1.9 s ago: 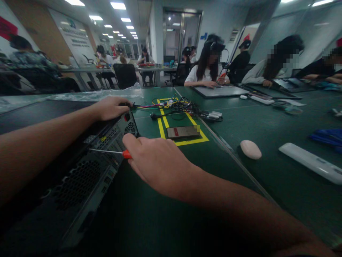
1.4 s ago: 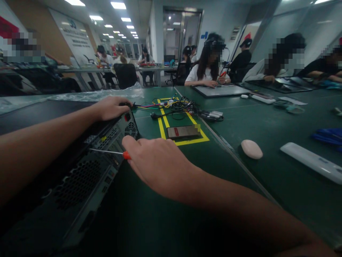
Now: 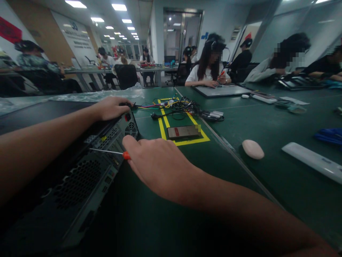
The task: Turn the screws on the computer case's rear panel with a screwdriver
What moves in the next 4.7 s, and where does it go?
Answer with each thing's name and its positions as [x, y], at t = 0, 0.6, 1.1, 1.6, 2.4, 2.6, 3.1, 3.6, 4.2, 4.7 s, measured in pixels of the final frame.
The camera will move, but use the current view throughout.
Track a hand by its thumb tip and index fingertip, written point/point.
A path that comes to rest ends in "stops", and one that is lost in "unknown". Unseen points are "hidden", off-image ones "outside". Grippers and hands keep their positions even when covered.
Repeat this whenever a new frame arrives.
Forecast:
right hand: [133, 154]/[129, 151] [131, 153]/[132, 155] [131, 151]/[128, 148] [134, 149]/[128, 148] [132, 148]/[133, 150] [131, 147]/[134, 151] [134, 150]/[129, 144] [135, 147]/[131, 145] [136, 149]/[135, 150] [124, 158]/[130, 154]

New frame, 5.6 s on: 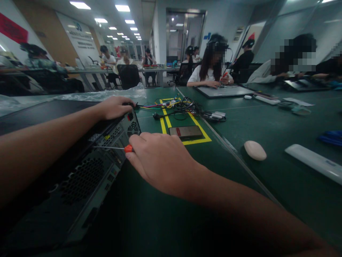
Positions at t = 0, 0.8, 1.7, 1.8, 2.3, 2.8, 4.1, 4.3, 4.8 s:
right hand: [130, 149]/[136, 151] [133, 145]/[130, 141] [133, 149]/[138, 152] [130, 149]/[137, 152] [137, 148]/[132, 144] [137, 149]/[134, 148] [138, 150]/[133, 148] [136, 151]/[134, 149] [133, 150]/[135, 149]

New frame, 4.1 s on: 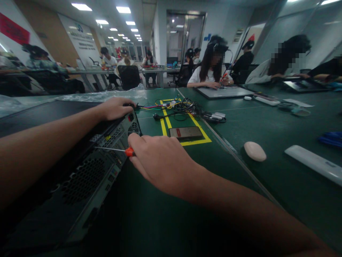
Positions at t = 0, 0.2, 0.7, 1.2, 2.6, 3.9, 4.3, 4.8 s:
right hand: [138, 151]/[134, 148] [136, 152]/[135, 149] [134, 150]/[136, 150] [126, 153]/[135, 150] [134, 152]/[137, 150] [136, 152]/[138, 152] [130, 154]/[133, 151] [137, 151]/[135, 148]

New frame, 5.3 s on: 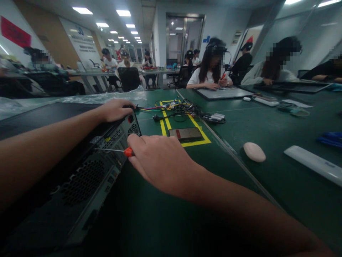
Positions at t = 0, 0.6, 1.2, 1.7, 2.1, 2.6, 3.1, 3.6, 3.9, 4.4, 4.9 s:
right hand: [135, 151]/[134, 149] [129, 149]/[137, 152] [137, 147]/[131, 142] [136, 148]/[133, 145] [135, 149]/[136, 149] [130, 151]/[136, 153] [136, 151]/[134, 147] [134, 155]/[137, 152] [134, 156]/[138, 154] [127, 156]/[136, 156] [134, 152]/[131, 147]

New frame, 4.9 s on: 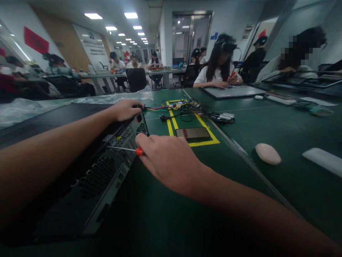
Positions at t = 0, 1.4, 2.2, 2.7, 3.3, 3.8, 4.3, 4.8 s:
right hand: [144, 151]/[141, 146] [144, 147]/[140, 143] [146, 146]/[141, 143] [144, 147]/[144, 146] [143, 147]/[143, 145] [146, 145]/[142, 144] [145, 150]/[146, 150] [144, 153]/[138, 145]

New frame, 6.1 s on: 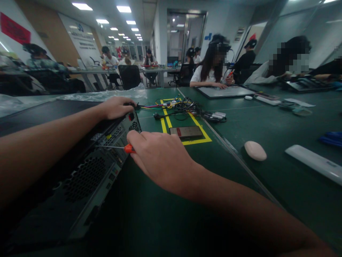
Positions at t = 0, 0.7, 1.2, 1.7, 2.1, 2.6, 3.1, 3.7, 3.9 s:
right hand: [136, 146]/[133, 144] [133, 146]/[137, 148] [129, 147]/[137, 149] [135, 146]/[134, 144] [135, 148]/[138, 149] [136, 151]/[132, 146] [137, 150]/[135, 148] [130, 147]/[137, 150] [129, 151]/[134, 145]

